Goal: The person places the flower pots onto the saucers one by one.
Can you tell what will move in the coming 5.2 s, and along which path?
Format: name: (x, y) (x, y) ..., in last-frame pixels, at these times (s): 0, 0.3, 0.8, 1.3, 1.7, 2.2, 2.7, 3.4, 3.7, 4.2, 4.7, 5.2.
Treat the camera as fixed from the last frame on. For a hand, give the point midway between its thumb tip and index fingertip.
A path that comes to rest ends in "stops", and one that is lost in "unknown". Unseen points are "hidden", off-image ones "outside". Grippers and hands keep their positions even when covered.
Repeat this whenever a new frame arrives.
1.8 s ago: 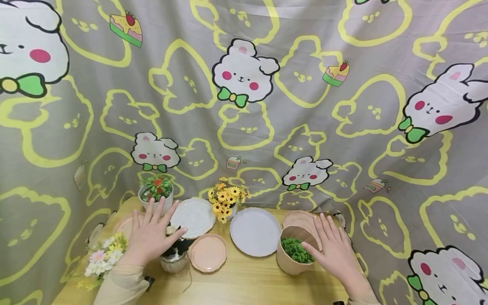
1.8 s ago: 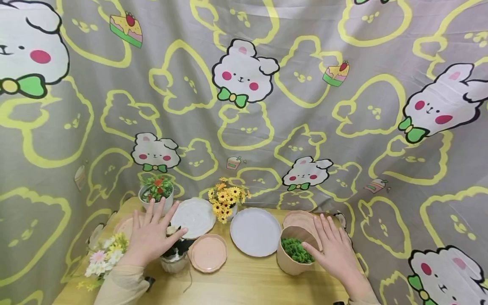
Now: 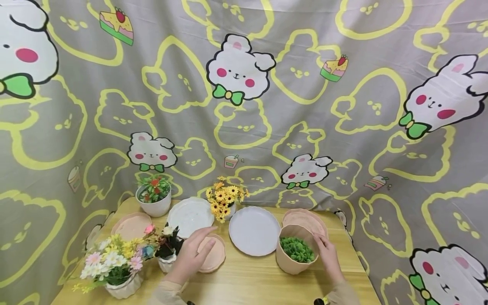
tan pot with green plant: (297, 250) (297, 251) (289, 260) (272, 268) (265, 269) (265, 269) (265, 269) (265, 268) (265, 269) (269, 269) (273, 265) (290, 245)
large pink saucer: (304, 221) (304, 221) (304, 221) (304, 221) (304, 221) (304, 221) (308, 232) (309, 237) (311, 242) (312, 242) (312, 243) (319, 251)
left hand: (214, 236) (221, 241) (237, 247) (245, 252) (248, 251) (247, 251) (247, 251) (248, 252) (249, 251) (252, 249) (257, 243) (275, 223)
right hand: (316, 236) (317, 238) (309, 246) (292, 251) (283, 251) (304, 240) (326, 247) (329, 255) (331, 260) (332, 261) (333, 261) (332, 265)

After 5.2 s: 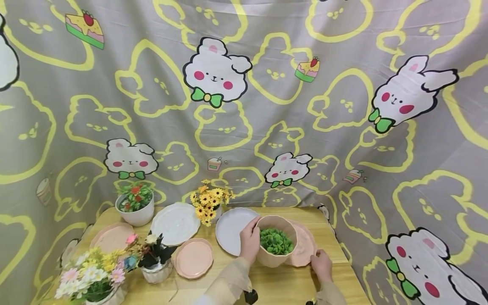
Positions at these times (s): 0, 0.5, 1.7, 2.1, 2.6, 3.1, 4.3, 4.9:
tan pot with green plant: (275, 242) (293, 236) (295, 235) (295, 235) (295, 235) (294, 226) (295, 221) (295, 221)
large pink saucer: (300, 244) (294, 250) (292, 249) (292, 249) (291, 246) (292, 237) (292, 232) (292, 232)
left hand: (260, 221) (278, 216) (274, 221) (249, 233) (223, 250) (210, 261) (206, 251) (207, 247)
right hand: (317, 258) (316, 261) (317, 259) (315, 261) (315, 259) (313, 251) (300, 252) (268, 247)

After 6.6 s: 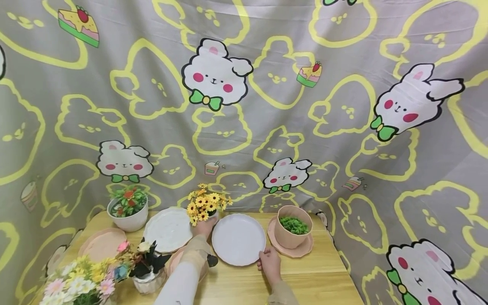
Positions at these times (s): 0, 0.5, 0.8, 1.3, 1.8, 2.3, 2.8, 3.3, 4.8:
white pot with yellow flowers: (207, 208) (207, 208) (205, 208) (208, 208) (227, 214) (238, 224) stops
left hand: (210, 216) (208, 215) (207, 215) (211, 212) (231, 220) (241, 231) (243, 235) (241, 236) (183, 287)

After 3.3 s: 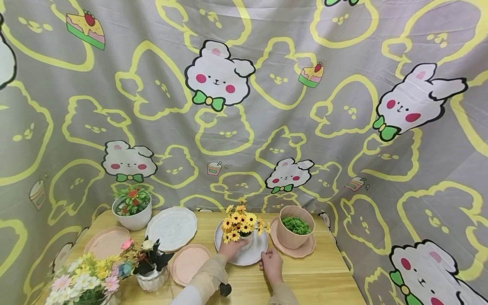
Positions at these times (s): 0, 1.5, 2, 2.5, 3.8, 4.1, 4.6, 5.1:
ribbed white pot with roses and dark leaves: (151, 264) (151, 264) (151, 264) (151, 264) (149, 261) (150, 257) (163, 246) (183, 247)
left hand: (243, 236) (186, 286) (158, 298) (144, 288) (152, 274) (154, 271) (168, 255) (188, 257)
right hand: (264, 256) (265, 256) (265, 252) (258, 260) (210, 271) stops

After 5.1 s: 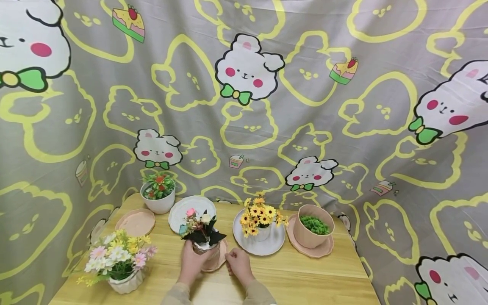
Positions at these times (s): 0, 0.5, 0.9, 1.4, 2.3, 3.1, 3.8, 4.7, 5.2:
ribbed white pot with roses and dark leaves: (202, 235) (208, 240) (209, 240) (209, 240) (209, 241) (214, 238) (217, 235) stops
small pink saucer: (210, 255) (210, 255) (210, 255) (210, 255) (209, 257) (213, 253) (216, 250) stops
left hand: (206, 245) (211, 249) (211, 249) (206, 252) (191, 257) (196, 255) (200, 251) (188, 239) (185, 240)

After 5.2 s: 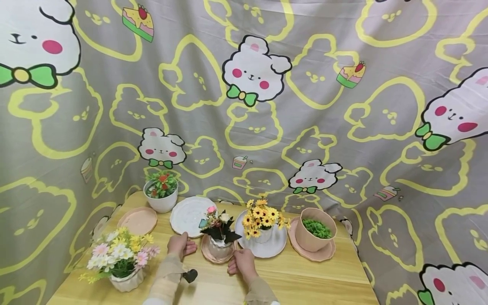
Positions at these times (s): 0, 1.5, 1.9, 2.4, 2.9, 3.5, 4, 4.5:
ribbed white pot with roses and dark leaves: (220, 233) (222, 214) (222, 207) stops
small pink saucer: (218, 248) (221, 229) (221, 221) stops
white scalloped saucer: (193, 217) (178, 236) (183, 241) (189, 248) (199, 257) (212, 261) (218, 262) (217, 262)
left hand: (187, 240) (172, 264) (175, 271) (177, 280) (183, 290) (175, 246) (166, 208) (147, 196)
right hand: (232, 260) (230, 237) (226, 235) (224, 242) (225, 259) (238, 266) (243, 268) (242, 269)

